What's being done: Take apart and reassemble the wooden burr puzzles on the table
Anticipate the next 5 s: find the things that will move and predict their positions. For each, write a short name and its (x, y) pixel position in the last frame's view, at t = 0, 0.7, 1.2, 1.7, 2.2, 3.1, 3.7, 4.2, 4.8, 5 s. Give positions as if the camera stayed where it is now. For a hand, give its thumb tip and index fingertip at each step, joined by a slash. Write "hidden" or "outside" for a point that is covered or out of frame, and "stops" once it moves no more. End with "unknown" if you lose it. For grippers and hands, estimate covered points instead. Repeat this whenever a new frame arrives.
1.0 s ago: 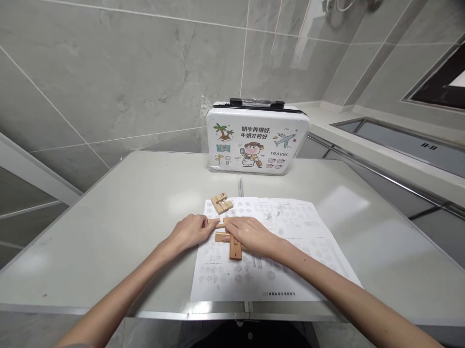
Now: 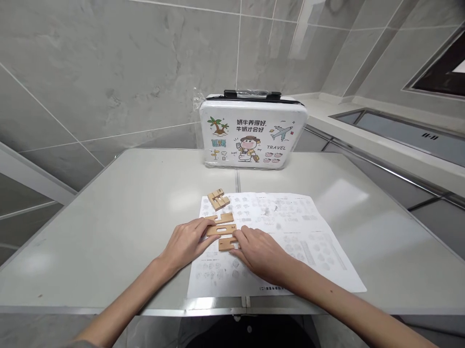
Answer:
flat wooden plank with closed slot: (222, 229) (218, 230) (218, 230) (226, 220) stops
flat wooden plank with T-shaped notch: (230, 244) (218, 245) (218, 244) (220, 240) stops
left hand: (217, 235)/(213, 228) (192, 214)/(191, 216) (193, 214)/(191, 217) (199, 194)/(198, 198) (204, 189)/(203, 192) (208, 189)/(206, 193) (208, 189)/(206, 193) (228, 201)/(217, 187) (228, 199)/(217, 186) (235, 199)/(224, 185)
right hand: (231, 252)/(238, 245) (217, 250)/(222, 243) (224, 241)/(225, 236) (257, 207)/(257, 214) (258, 206)/(258, 213) (275, 188)/(274, 200) (273, 189)/(272, 201) stops

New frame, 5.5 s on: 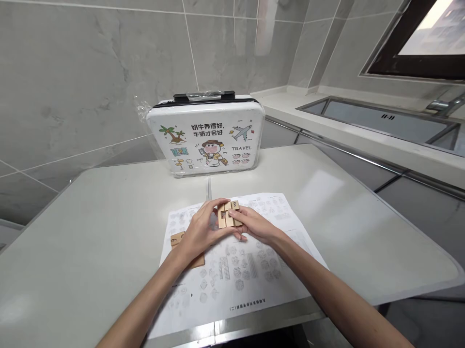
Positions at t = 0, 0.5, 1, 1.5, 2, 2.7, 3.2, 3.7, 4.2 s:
left hand: (237, 228)/(230, 202) (225, 221)/(218, 196) (226, 220)/(215, 198) (227, 223)/(217, 200) (229, 225)/(219, 201) (235, 237)/(230, 209) (224, 216)/(226, 210) (240, 241)/(231, 211) (229, 220)/(219, 203)
right hand: (227, 210)/(223, 219) (234, 201)/(228, 206) (231, 215)/(238, 221) (237, 214)/(231, 212) (237, 203)/(232, 211) (232, 208)/(236, 214) (229, 212)/(232, 217) (231, 206)/(234, 213) (237, 206)/(240, 210)

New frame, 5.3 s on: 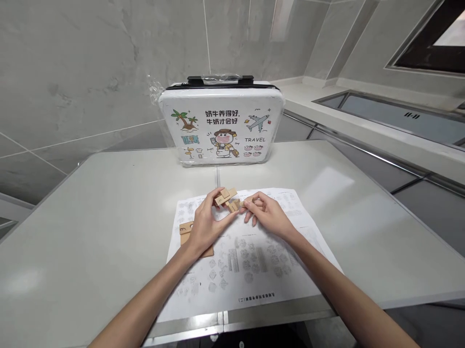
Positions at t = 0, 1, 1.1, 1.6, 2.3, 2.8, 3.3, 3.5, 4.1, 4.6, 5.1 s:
small light wooden block burr puzzle: (229, 200) (234, 207) (233, 207) (235, 208) (237, 205) (273, 187) (283, 187) stops
flat wooden plank with side notch: (188, 226) (188, 226) (188, 226) (188, 226) (188, 226) (188, 226) (188, 226) (188, 226) (188, 226) (195, 226) (217, 214)
flat wooden plank with closed slot: (186, 238) (186, 238) (186, 238) (186, 238) (186, 238) (186, 238) (186, 238) (186, 238) (186, 238) (197, 236) (221, 224)
flat wooden plank with T-shaped notch: (203, 252) (203, 252) (203, 252) (203, 252) (203, 252) (203, 252) (203, 252) (203, 252) (203, 252) (195, 253) (223, 233)
left hand: (236, 211)/(225, 190) (243, 218)/(232, 201) (243, 218)/(233, 201) (244, 219)/(235, 201) (241, 219)/(236, 191) (235, 207)/(231, 198) (234, 208)/(232, 200) (234, 208)/(232, 200) (211, 218)/(210, 208) (196, 258)/(192, 222) (225, 230)/(217, 207)
right hand: (244, 201)/(248, 207) (240, 206)/(246, 213) (239, 207)/(244, 214) (243, 203)/(242, 211) (245, 198)/(243, 214) (269, 185)/(269, 194) (285, 179)/(282, 189) (285, 179)/(284, 189) (264, 186)/(266, 195) (236, 209)/(240, 215) (234, 220)/(232, 219)

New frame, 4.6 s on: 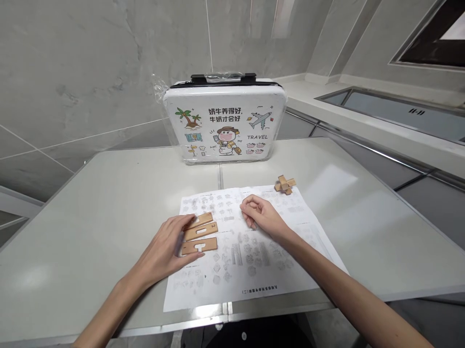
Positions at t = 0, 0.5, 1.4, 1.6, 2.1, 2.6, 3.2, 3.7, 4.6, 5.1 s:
flat wooden plank with side notch: (199, 220) (220, 209) (216, 199) (215, 198) (221, 203) (221, 203) (222, 202) (218, 203) (206, 198) (224, 220)
flat wooden plank with closed slot: (201, 231) (224, 219) (230, 213) (240, 199) (237, 195) (235, 200) (227, 207) (228, 207) (212, 199) (231, 226)
flat wooden plank with T-shaped notch: (200, 246) (226, 227) (226, 230) (226, 230) (226, 230) (226, 230) (226, 230) (226, 230) (226, 228) (245, 208)
left hand: (200, 252)/(196, 217) (228, 226)/(220, 204) (208, 200)/(207, 209) (210, 199)/(209, 210) (220, 206)/(216, 218) (219, 206)/(221, 216) (220, 208)/(226, 214) (222, 212)/(227, 212) (206, 205)/(209, 213) (226, 220)/(228, 228)
right hand: (239, 205)/(243, 211) (237, 216)/(235, 214) (237, 212)/(239, 216) (242, 202)/(244, 207) (238, 206)/(241, 207) (238, 210)/(237, 210) (233, 216)/(234, 217) (235, 216)/(235, 216) (227, 231)/(228, 226) (251, 198)/(247, 202)

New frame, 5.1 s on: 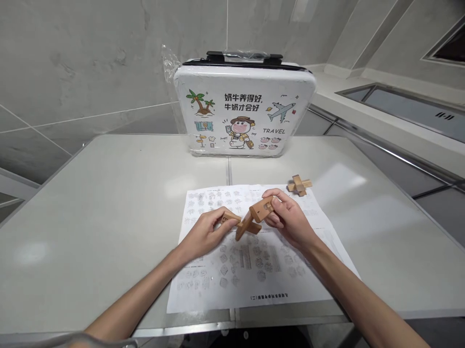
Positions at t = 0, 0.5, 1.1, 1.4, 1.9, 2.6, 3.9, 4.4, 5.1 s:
flat wooden plank with side notch: (243, 222) (244, 231) (245, 233) (246, 233) (248, 233) (249, 234) (260, 187) (280, 181) (281, 180)
flat wooden plank with closed slot: (244, 226) (250, 233) (251, 235) (251, 234) (254, 234) (254, 236) (260, 187) (280, 181) (281, 180)
flat wooden plank with T-shaped notch: (263, 208) (257, 230) (255, 239) (250, 240) (253, 240) (253, 243) (260, 187) (280, 181) (281, 180)
left hand: (237, 219)/(238, 227) (242, 228)/(242, 237) (242, 230)/(243, 239) (241, 229)/(242, 237) (242, 228)/(244, 238) (243, 228)/(243, 239) (234, 212)/(232, 198) (235, 213)/(234, 205) (229, 207)/(229, 204)
right hand: (269, 198)/(262, 201) (260, 210)/(255, 217) (255, 217)/(251, 221) (251, 219)/(247, 224) (252, 222)/(252, 226) (250, 224)/(250, 228) (265, 193)/(262, 195) (277, 185)/(275, 179) (280, 182)/(279, 178)

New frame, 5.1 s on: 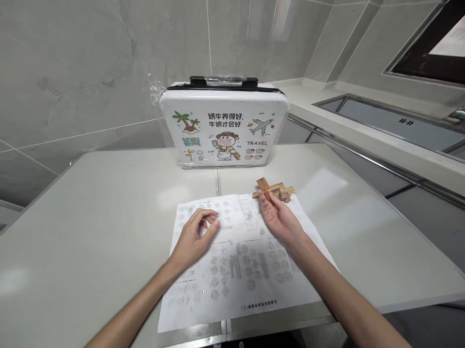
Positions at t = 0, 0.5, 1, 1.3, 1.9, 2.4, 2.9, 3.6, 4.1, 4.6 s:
small light wooden block burr puzzle: (284, 193) (284, 193) (284, 193) (284, 193) (284, 193) (284, 193) (284, 193) (283, 193) (292, 188) (229, 216)
left hand: (218, 220)/(219, 217) (188, 199)/(186, 213) (188, 200)/(186, 210) (187, 201)/(186, 211) (187, 203)/(186, 212) (186, 204)/(186, 213) (187, 204)/(187, 212) (188, 202)/(188, 211) (188, 203)/(188, 212) (213, 223)/(219, 203)
right hand: (266, 193)/(265, 188) (248, 203)/(249, 211) (244, 203)/(246, 212) (244, 205)/(247, 214) (242, 208)/(246, 216) (245, 208)/(246, 217) (259, 198)/(259, 210) (287, 187)/(282, 197) (288, 184)/(279, 198) (219, 225)/(236, 248)

